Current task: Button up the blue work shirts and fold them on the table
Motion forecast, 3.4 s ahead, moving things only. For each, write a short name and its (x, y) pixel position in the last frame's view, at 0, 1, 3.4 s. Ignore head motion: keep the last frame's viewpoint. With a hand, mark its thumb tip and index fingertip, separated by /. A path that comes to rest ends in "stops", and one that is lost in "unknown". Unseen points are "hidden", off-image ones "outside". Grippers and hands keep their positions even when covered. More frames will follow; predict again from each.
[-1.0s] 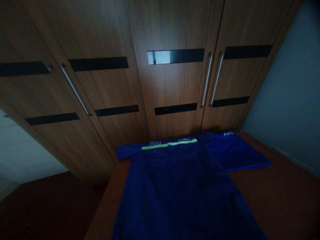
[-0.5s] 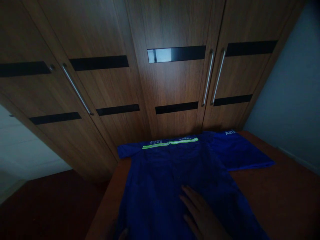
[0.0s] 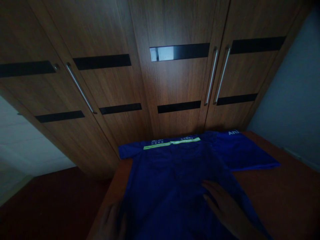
blue work shirt with reflective stripe: (179, 189) (179, 189) (175, 174)
left hand: (122, 214)/(123, 202) (166, 169)/(165, 158) (125, 172)/(127, 174)
right hand: (205, 198)/(200, 185) (171, 167)/(171, 158) (226, 159)/(222, 155)

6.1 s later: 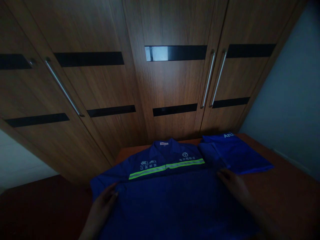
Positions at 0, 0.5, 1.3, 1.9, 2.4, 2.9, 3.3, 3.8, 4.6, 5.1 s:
left hand: (119, 191)/(118, 185) (118, 194)/(117, 186) (146, 204)/(144, 186) (192, 235)/(191, 205) (192, 234)/(191, 205) (170, 215)/(171, 197) (96, 185)/(92, 186) (103, 171)/(103, 171) (139, 188)/(142, 177) unknown
right hand: (219, 173)/(218, 174) (218, 176)/(218, 172) (218, 172)/(217, 165) (217, 155)/(217, 156) (215, 152)/(211, 151) (195, 178)/(193, 166) (196, 178)/(193, 166) (196, 177)/(193, 167) (196, 178)/(193, 167) (192, 149)/(190, 147)

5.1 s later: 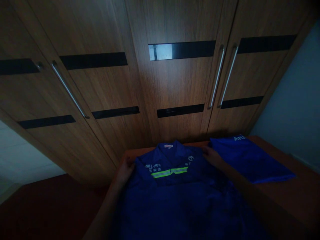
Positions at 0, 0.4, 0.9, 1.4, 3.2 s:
blue work shirt with reflective stripe: (174, 193) (175, 189) (176, 188) (179, 198) (183, 211)
right hand: (199, 152)/(197, 150) (197, 149)/(195, 150) (198, 143)/(197, 143) (224, 167)/(224, 165) (233, 190)/(227, 195)

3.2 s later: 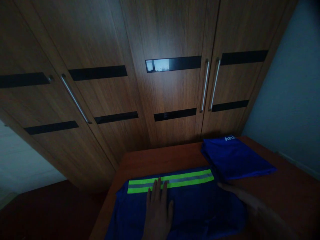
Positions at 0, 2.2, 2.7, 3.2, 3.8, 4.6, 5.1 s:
blue work shirt with reflective stripe: (178, 203) (142, 209) (138, 210) (139, 209) (141, 207) (142, 209) (175, 205)
right hand: (220, 183)/(216, 189) (114, 231)/(124, 200) (144, 237)/(139, 212) (144, 220)/(143, 202) (150, 205)/(150, 185) outside/(155, 214) (198, 215)/(193, 193)

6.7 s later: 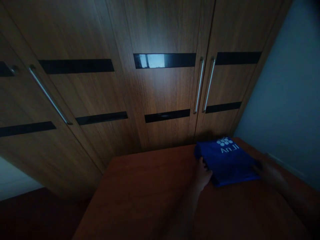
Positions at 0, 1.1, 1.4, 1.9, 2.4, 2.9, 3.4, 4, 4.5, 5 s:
right hand: (253, 162)/(252, 161) (168, 184)/(164, 182) (167, 184)/(163, 181) (168, 188)/(164, 176) (169, 193)/(164, 181) stops

